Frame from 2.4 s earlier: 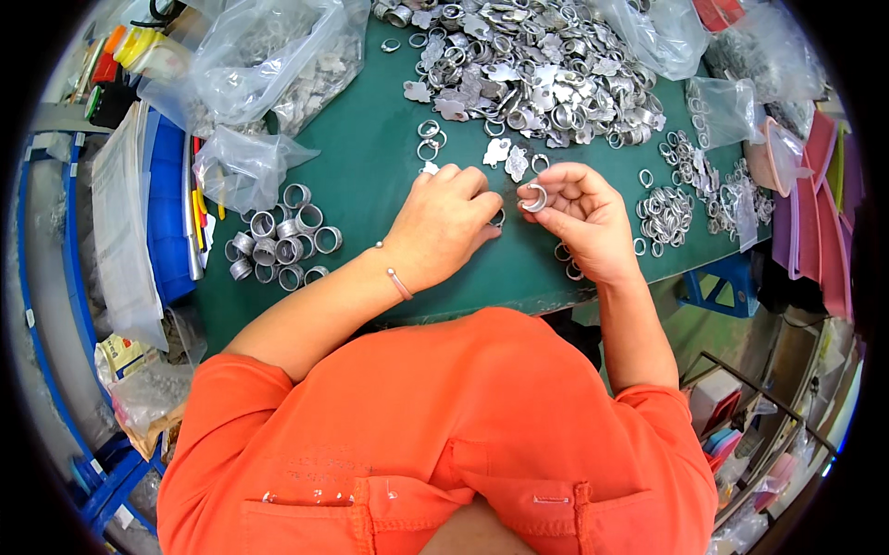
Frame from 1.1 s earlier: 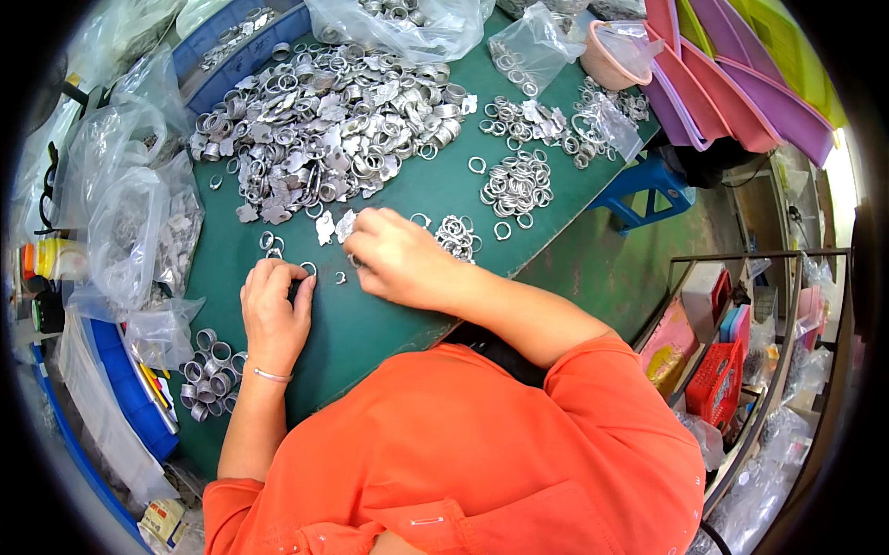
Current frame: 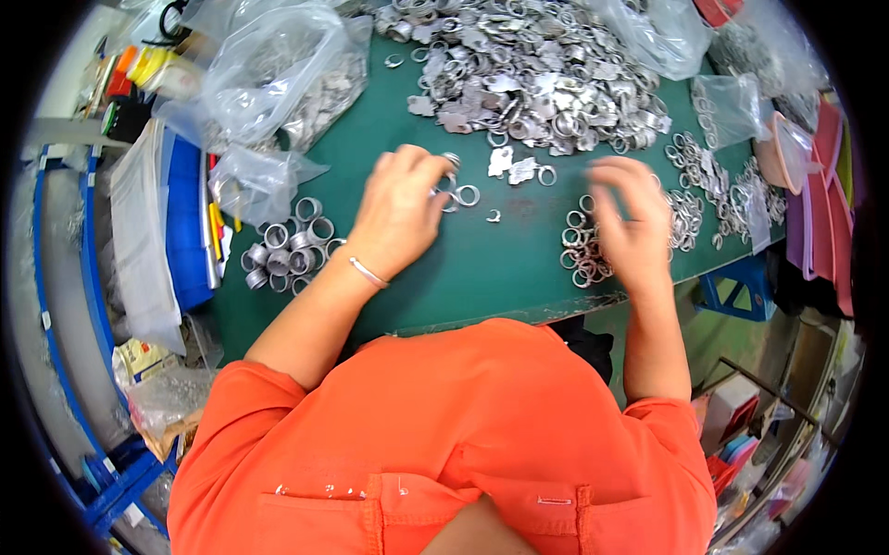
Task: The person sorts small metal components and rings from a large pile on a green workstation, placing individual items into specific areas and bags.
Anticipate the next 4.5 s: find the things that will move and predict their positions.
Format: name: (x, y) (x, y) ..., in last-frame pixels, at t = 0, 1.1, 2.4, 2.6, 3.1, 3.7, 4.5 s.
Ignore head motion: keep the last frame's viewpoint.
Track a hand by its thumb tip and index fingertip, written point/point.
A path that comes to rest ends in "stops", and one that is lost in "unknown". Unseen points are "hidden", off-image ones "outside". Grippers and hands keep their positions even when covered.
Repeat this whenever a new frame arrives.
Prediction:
flat silver pendant: (500, 161) (521, 191) (469, 226) (475, 238) hidden hidden hidden
flat silver pendant: (522, 171) hidden (544, 183) (492, 226) hidden hidden hidden
thin silver ring: hidden hidden hidden hidden (465, 200) (451, 194) (414, 203)
left hand: (437, 197)/(446, 168) (469, 185)/(495, 188) (462, 198)/(488, 195) (468, 206)/(494, 199) (275, 52)/(279, 33) (434, 191)/(440, 179) (401, 213)/(408, 197)
right hand: (608, 192)/(606, 175) (536, 184)/(528, 169) (562, 173)/(558, 161) (562, 177)/(557, 165) (558, 182)/(568, 181) (462, 208)/(463, 189) (458, 200)/(455, 188)

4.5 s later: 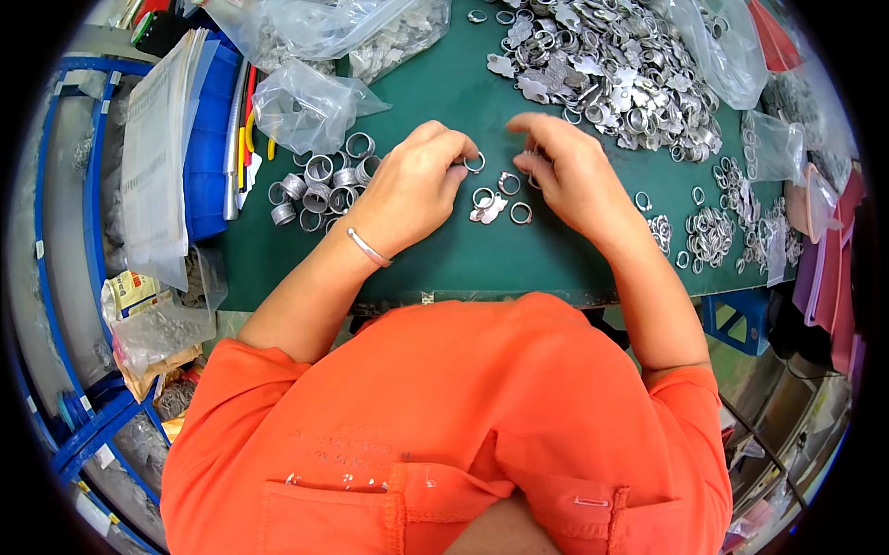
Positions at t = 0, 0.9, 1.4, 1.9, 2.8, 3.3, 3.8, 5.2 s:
thin silver ring: (474, 161) (469, 180) (476, 195) (555, 184) hidden hidden hidden hidden
thin silver ring: (510, 183) (510, 183) (542, 192) hidden hidden hidden hidden hidden
left hand: (460, 168)/(471, 152) (461, 172)/(469, 162) (470, 190)/(480, 181) (536, 180)/(566, 177) (493, 219)/(491, 198) (508, 111)/(518, 61) (492, 149)/(516, 121) (520, 137)/(531, 99)
right hand: (520, 167)/(520, 154) (631, 228)/(638, 207) (540, 194)/(536, 183) (566, 180)/(547, 156) (676, 194)/(683, 177) (527, 124)/(524, 77) (541, 174)/(537, 121) (582, 67)/(577, 54)

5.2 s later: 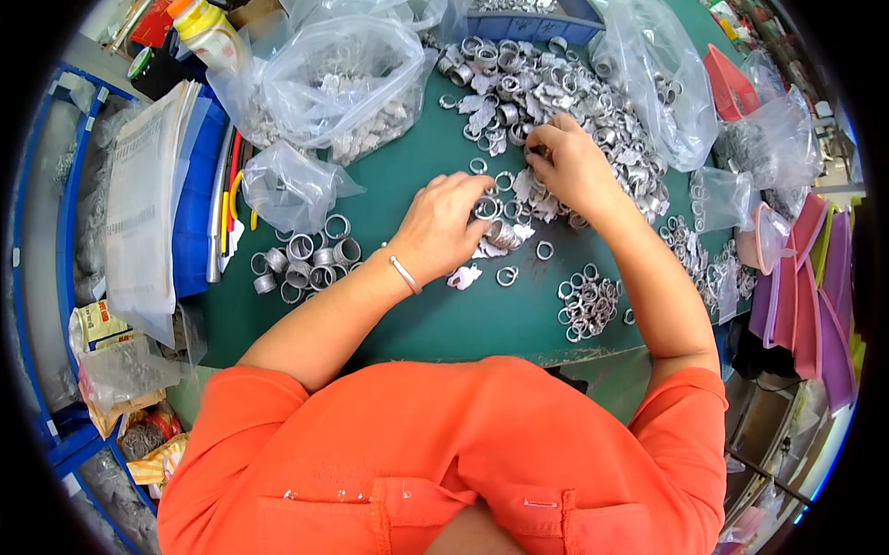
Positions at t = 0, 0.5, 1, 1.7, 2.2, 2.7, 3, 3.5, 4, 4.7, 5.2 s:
wide silver band ring: (500, 233) (488, 209) (507, 233) (511, 237) hidden hidden hidden hidden hidden hidden hidden
wide patterned silver ring: hidden hidden hidden hidden (483, 226) (516, 245) (521, 250) hidden hidden hidden hidden
left hand: (479, 219)/(490, 184) (486, 229)/(485, 188) (505, 252)/(500, 206) (500, 254)/(501, 215) (474, 235)/(478, 218) (493, 232)/(496, 229) (496, 232)/(501, 231) (485, 226)/(485, 216) (481, 81)/(482, 45) (477, 62)/(465, 43) (470, 65)/(463, 46)
right hand: (538, 149)/(534, 137) (517, 189)/(504, 189) (522, 244)/(538, 203) (522, 239)/(515, 222) (559, 193)/(558, 171) (523, 262)/(534, 220) (525, 266)/(539, 222) (662, 104)/(661, 95) (533, 138)/(536, 112) (524, 56)/(524, 49) (498, 58)/(496, 52)

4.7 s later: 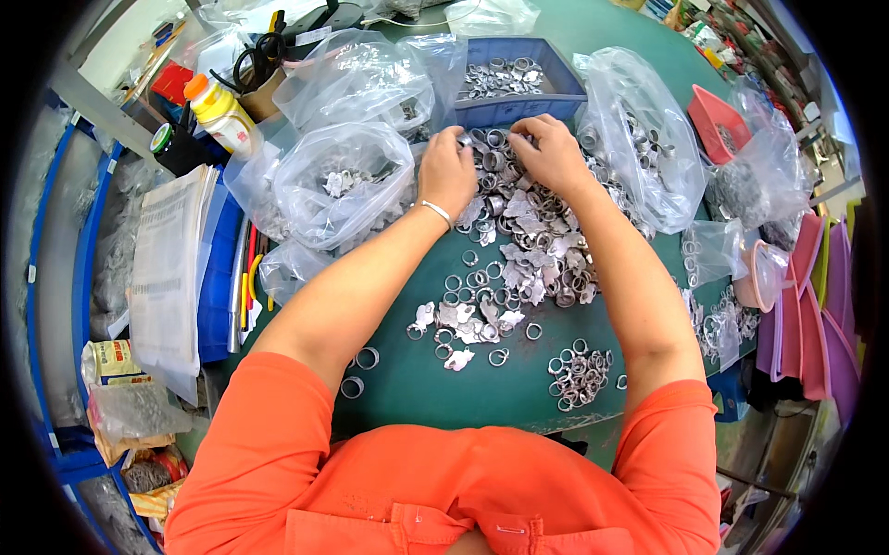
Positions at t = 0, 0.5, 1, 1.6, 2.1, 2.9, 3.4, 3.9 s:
wide silver band ring: hidden hidden hidden (518, 73) (485, 159) (551, 177) (547, 260) hidden
wide silver band ring: hidden hidden hidden hidden hidden hidden (519, 275) (496, 307)
left hand: (468, 150)/(456, 131) (462, 153)/(455, 134) (456, 160)/(460, 146) (462, 191)/(475, 157) (466, 215)/(499, 174) (461, 212)/(456, 173) (504, 276)/(514, 252) (501, 321)/(503, 271)
right hand: (511, 140)/(512, 132) (489, 142)/(488, 134) (504, 168)/(502, 175) (525, 84)/(520, 76) (486, 167)/(467, 152) (556, 193)/(546, 155) (536, 281)/(550, 252) (523, 320)/(518, 309)

